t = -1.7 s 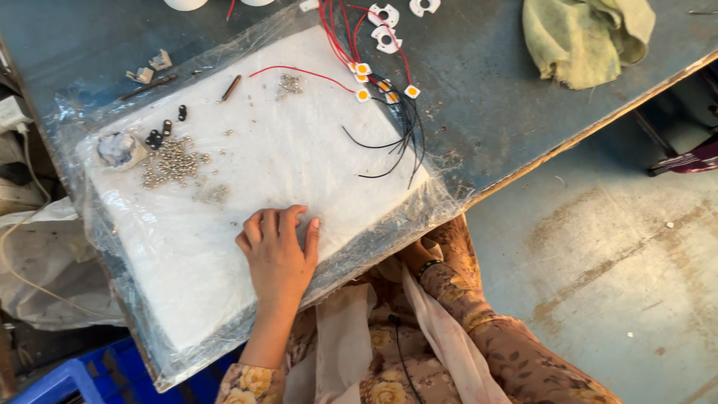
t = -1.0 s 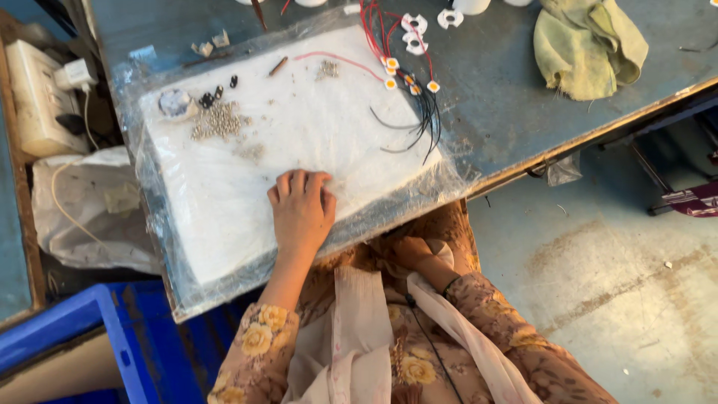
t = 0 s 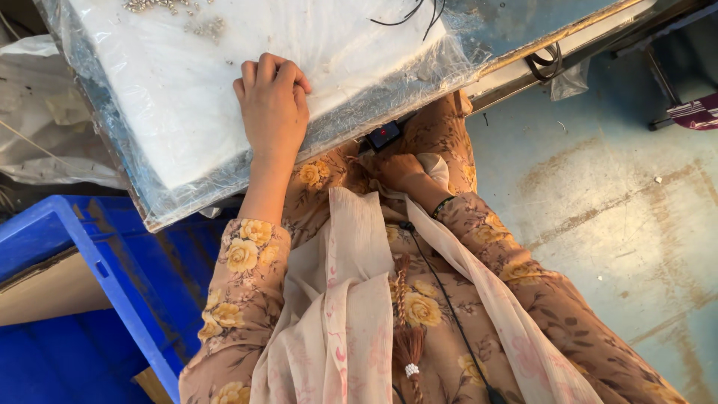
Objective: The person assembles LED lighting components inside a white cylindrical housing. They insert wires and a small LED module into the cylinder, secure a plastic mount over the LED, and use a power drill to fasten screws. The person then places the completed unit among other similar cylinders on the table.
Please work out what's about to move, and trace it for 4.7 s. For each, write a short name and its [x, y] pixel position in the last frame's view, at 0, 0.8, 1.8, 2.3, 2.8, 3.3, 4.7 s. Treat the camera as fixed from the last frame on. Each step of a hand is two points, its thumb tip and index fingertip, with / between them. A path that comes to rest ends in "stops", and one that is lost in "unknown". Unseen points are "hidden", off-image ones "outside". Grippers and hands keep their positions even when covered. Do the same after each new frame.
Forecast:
left hand: [298, 88]/[302, 91] [298, 89]/[301, 92] [296, 94]/[301, 95] [297, 93]/[302, 95] [296, 92]/[302, 96] [298, 94]/[303, 96] [274, 48]/[254, 23]
right hand: [373, 172]/[382, 167] [378, 178]/[381, 164] [372, 174]/[378, 156] [370, 170]/[376, 154] [372, 175]/[377, 166] [370, 176]/[379, 167] [417, 82]/[403, 73]

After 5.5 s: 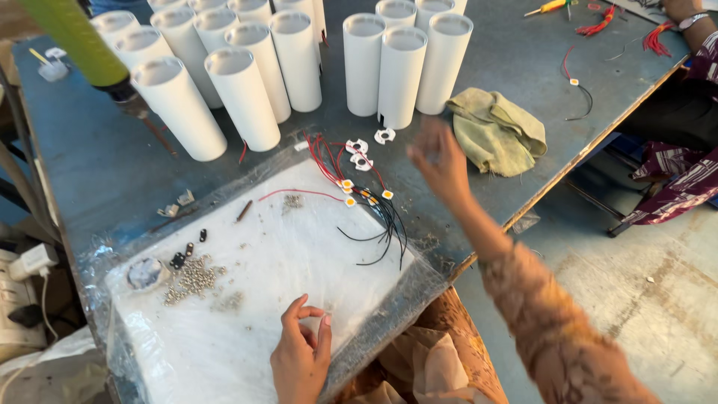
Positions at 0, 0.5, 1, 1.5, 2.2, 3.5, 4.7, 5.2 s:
white cylindrical housing: [401, 77] [404, 96] [351, 192] [301, 288] [290, 298] [293, 312] [297, 289] [287, 298]
left hand: [327, 321]/[302, 300] [322, 319]/[305, 300] [297, 311]/[292, 296] [285, 297]/[282, 278] [263, 305]/[278, 277] [268, 336]/[279, 310] unknown
right hand: [410, 152]/[426, 125] [398, 120]/[416, 107] [377, 229]/[393, 204] [330, 351]/[302, 236] [315, 337]/[302, 273] [315, 353]/[303, 276] [310, 324]/[304, 276] unknown

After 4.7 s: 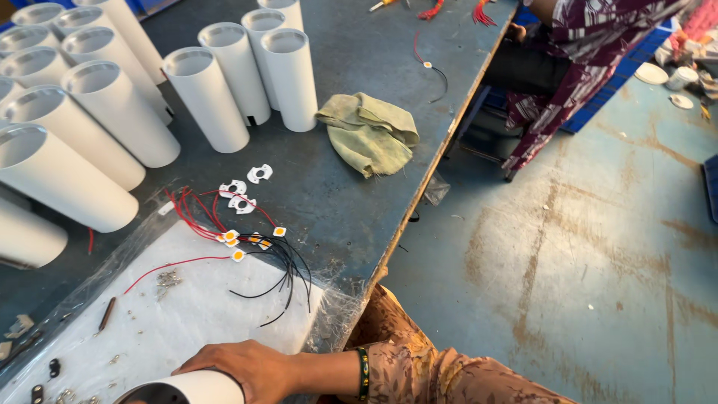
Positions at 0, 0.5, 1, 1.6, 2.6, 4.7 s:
white cylindrical housing: [191, 392] outside outside [250, 320] outside hidden

